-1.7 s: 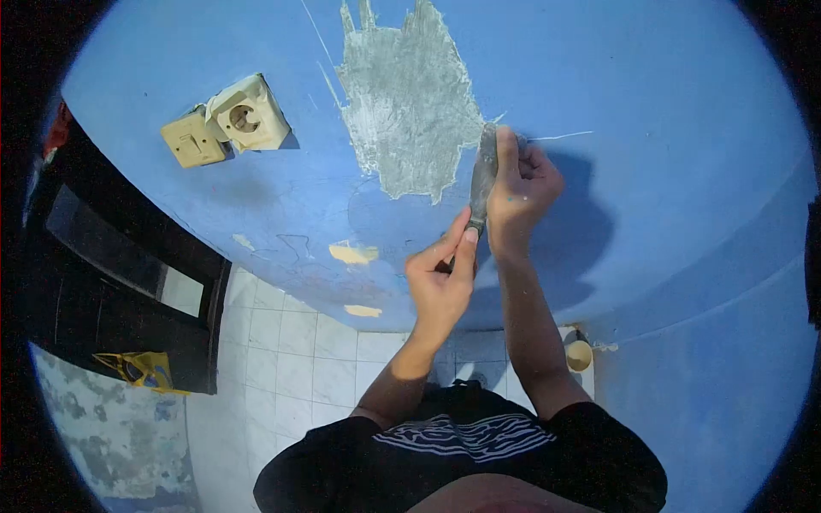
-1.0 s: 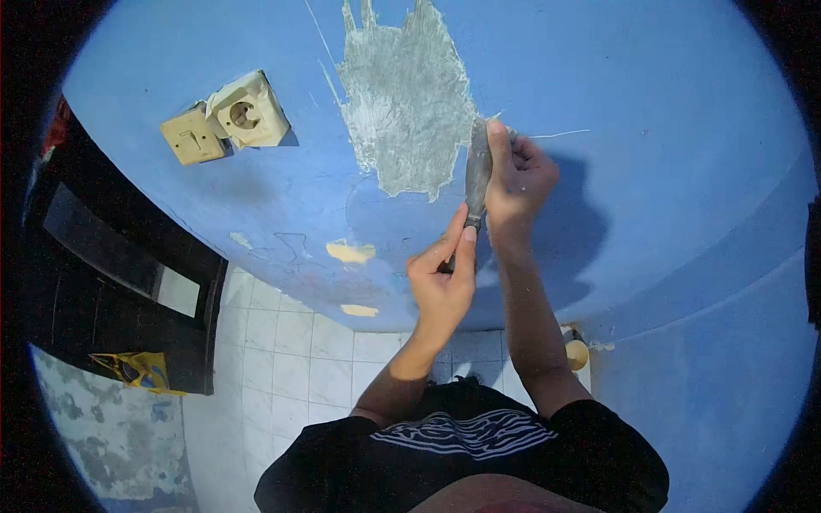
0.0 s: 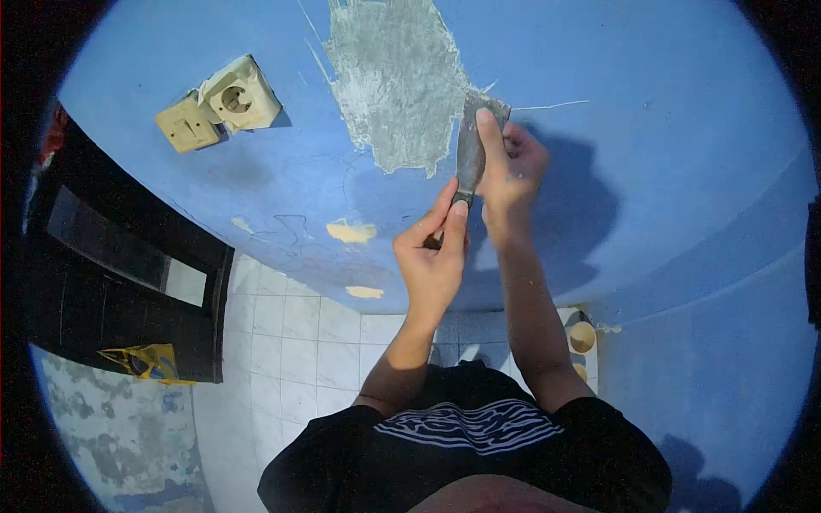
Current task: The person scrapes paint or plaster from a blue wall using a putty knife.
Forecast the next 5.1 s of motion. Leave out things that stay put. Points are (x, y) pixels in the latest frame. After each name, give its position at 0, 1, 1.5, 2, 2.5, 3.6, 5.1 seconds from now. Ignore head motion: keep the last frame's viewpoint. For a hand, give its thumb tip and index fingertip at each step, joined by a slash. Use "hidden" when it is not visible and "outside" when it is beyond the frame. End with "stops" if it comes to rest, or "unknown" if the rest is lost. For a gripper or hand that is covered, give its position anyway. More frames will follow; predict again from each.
right hand: (484, 116)/(492, 157) (495, 103)/(492, 143) (490, 107)/(489, 150) (493, 96)/(490, 134) stops

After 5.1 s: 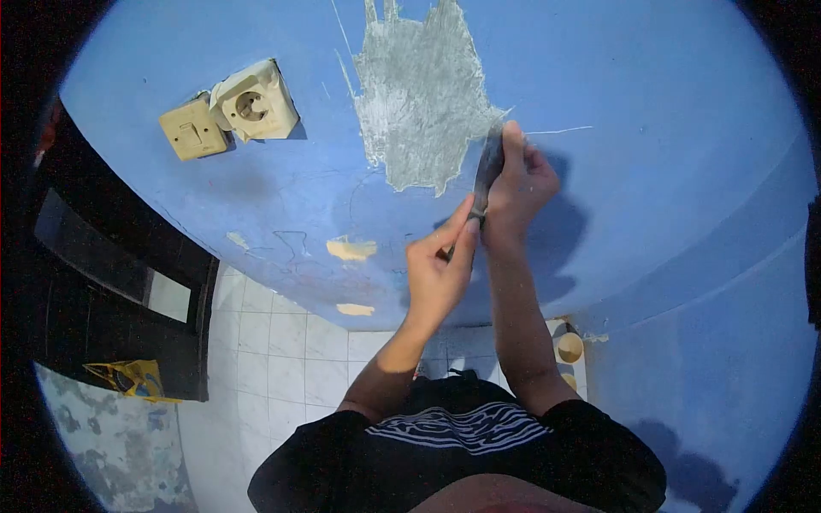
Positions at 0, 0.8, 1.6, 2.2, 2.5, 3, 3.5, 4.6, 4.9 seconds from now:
metal putty knife with black handle: (482, 192) (495, 177) (495, 186) (497, 182) (498, 187) (495, 177) stops
left hand: (473, 219)/(469, 192) (483, 205)/(481, 179) (485, 213)/(480, 188) (486, 213)/(481, 187) (489, 219)/(482, 193) (486, 203)/(481, 181) (489, 214)/(482, 192) (489, 208)/(485, 186) (489, 208)/(483, 185)
right hand: (514, 124)/(503, 159) (531, 109)/(518, 142) (527, 118)/(514, 144) (529, 113)/(519, 144) (529, 116)/(524, 147) (528, 109)/(531, 138) stops

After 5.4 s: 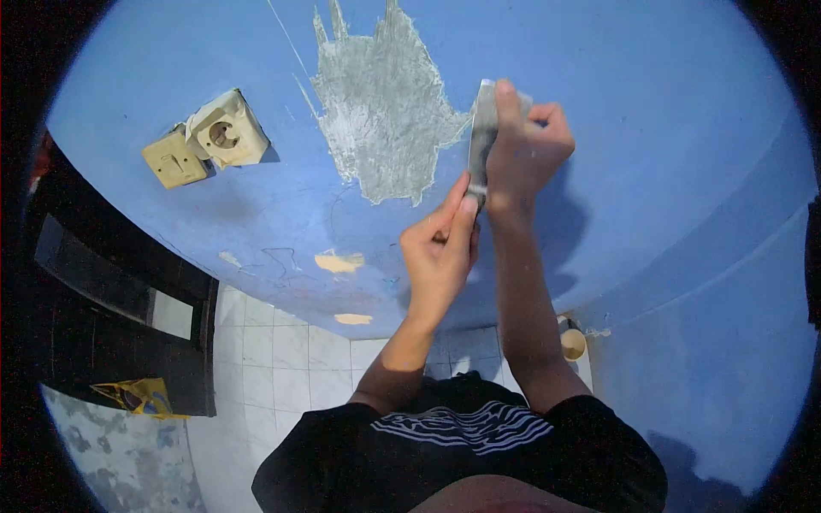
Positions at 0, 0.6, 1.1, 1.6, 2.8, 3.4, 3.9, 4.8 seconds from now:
metal putty knife with black handle: (478, 167) (474, 180) (475, 186) (476, 181) (478, 183) (472, 187) (479, 158) (468, 200)
left hand: (468, 206)/(461, 180) (467, 213)/(464, 188) (467, 222)/(463, 196) (468, 214)/(463, 188) (473, 217)/(466, 192) (467, 218)/(460, 193) (470, 199)/(467, 174) (463, 231)/(457, 205)
right hand: (503, 82)/(519, 125) (500, 105)/(513, 140) (497, 107)/(514, 144) (499, 101)/(509, 135) (497, 100)/(510, 141) (492, 108)/(505, 147) (503, 73)/(520, 119) (485, 124)/(500, 159)

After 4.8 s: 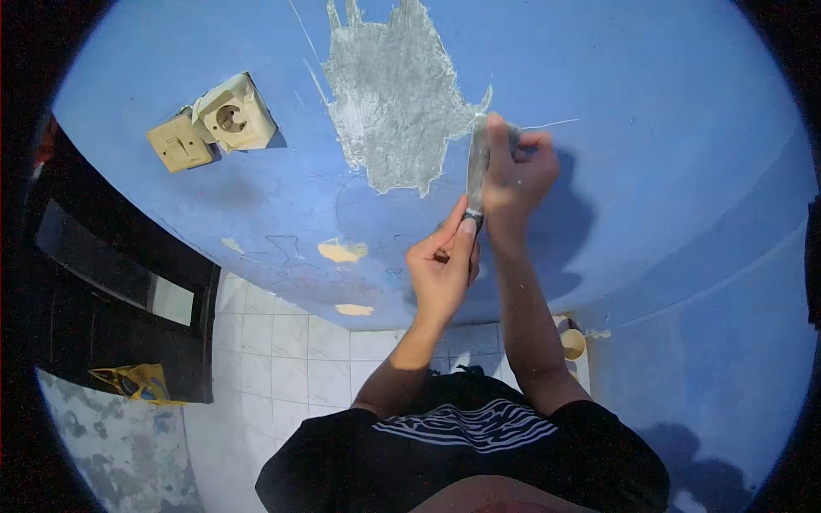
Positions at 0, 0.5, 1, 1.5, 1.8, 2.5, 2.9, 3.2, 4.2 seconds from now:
metal putty knife with black handle: (476, 192) (471, 189) (463, 195) (463, 194) (461, 187) (455, 185) (460, 161) (448, 201) (445, 179)
left hand: (470, 223)/(465, 197) (460, 224)/(456, 196) (455, 242)/(448, 206) (454, 246)/(447, 212) (449, 235)/(443, 206) (448, 230)/(439, 203) (452, 207)/(438, 175) (440, 245)/(431, 218) (435, 222)/(429, 195)
right hand: (497, 117)/(510, 152) (492, 123)/(502, 155) (483, 130)/(490, 161) (481, 128)/(487, 164) (480, 126)/(489, 158) (486, 340)/(496, 328) (523, 398)/(533, 393) (518, 410)/(521, 398) (515, 406)/(521, 406)

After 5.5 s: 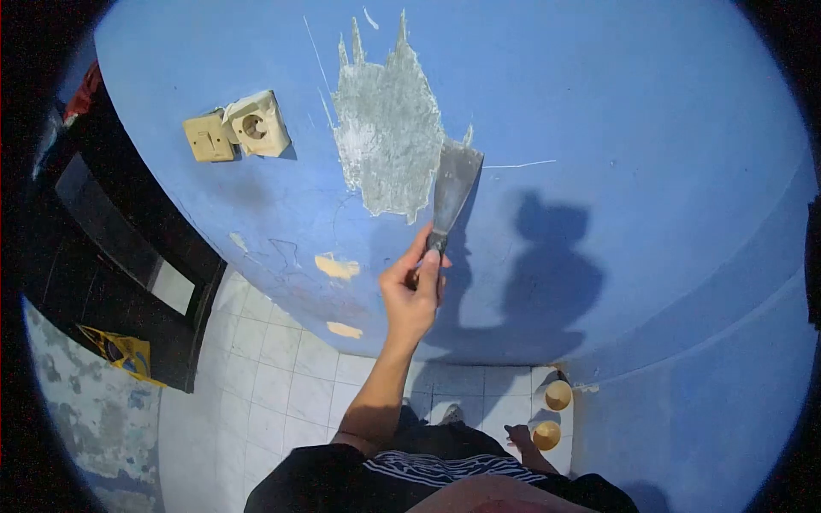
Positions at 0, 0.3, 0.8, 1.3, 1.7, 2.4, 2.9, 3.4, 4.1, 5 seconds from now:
metal putty knife with black handle: (445, 213) (449, 207) (431, 220) (426, 220) (440, 213) (441, 224) (427, 227) (421, 228) (424, 219) (410, 219)
left hand: (431, 255)/(426, 229) (434, 247)/(430, 220) (419, 256)/(418, 224) (414, 259)/(413, 228) (433, 256)/(430, 224) (434, 258)/(430, 227) (421, 256)/(418, 229) (418, 258)/(418, 229) (415, 248)/(415, 218) (407, 245)/(408, 214)
right hand: (502, 433)/(504, 429) (492, 406)/(499, 403) (480, 281)/(484, 266) (463, 194)/(463, 175) (451, 198)/(453, 167) (450, 204)/(450, 172) (441, 205)/(438, 179) (436, 205)/(434, 173) (436, 191)/(429, 163) (428, 191)/(427, 156)

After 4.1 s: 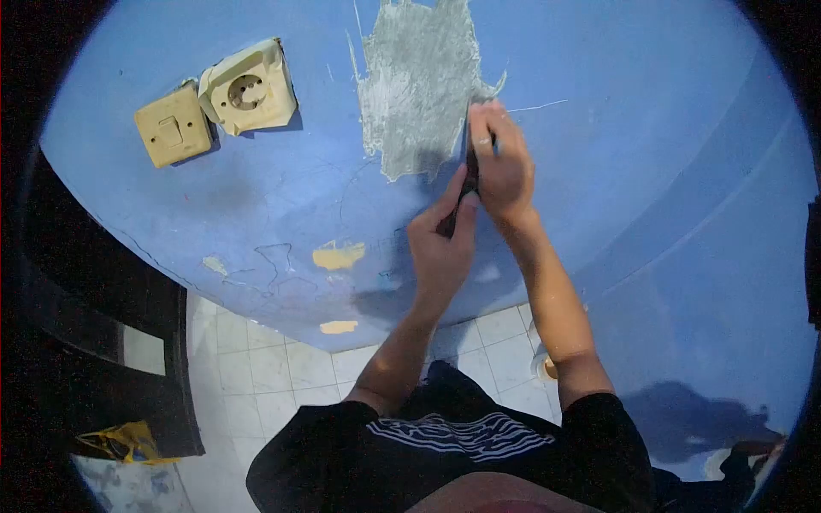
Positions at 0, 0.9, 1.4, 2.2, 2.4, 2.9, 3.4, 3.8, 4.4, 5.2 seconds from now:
metal putty knife with black handle: (471, 169) (459, 171) (448, 181) (481, 164) (474, 172) (459, 191) (474, 162) (466, 168) (498, 128) (478, 161)
left hand: (467, 201)/(457, 170) (462, 198)/(453, 166) (451, 204)/(440, 175) (474, 207)/(465, 177) (463, 200)/(453, 174) (386, 233)/(435, 205) (458, 214)/(445, 191) (444, 209)/(446, 211) (471, 160)/(467, 162) (471, 197)/(461, 187)
right hand: (474, 139)/(471, 110) (465, 140)/(467, 103) (451, 152)/(452, 117) (487, 132)/(490, 101) (475, 143)/(483, 106) (459, 153)/(463, 125) (475, 131)/(478, 102) (470, 144)/(472, 107) (503, 102)/(511, 67) (481, 130)/(484, 97)

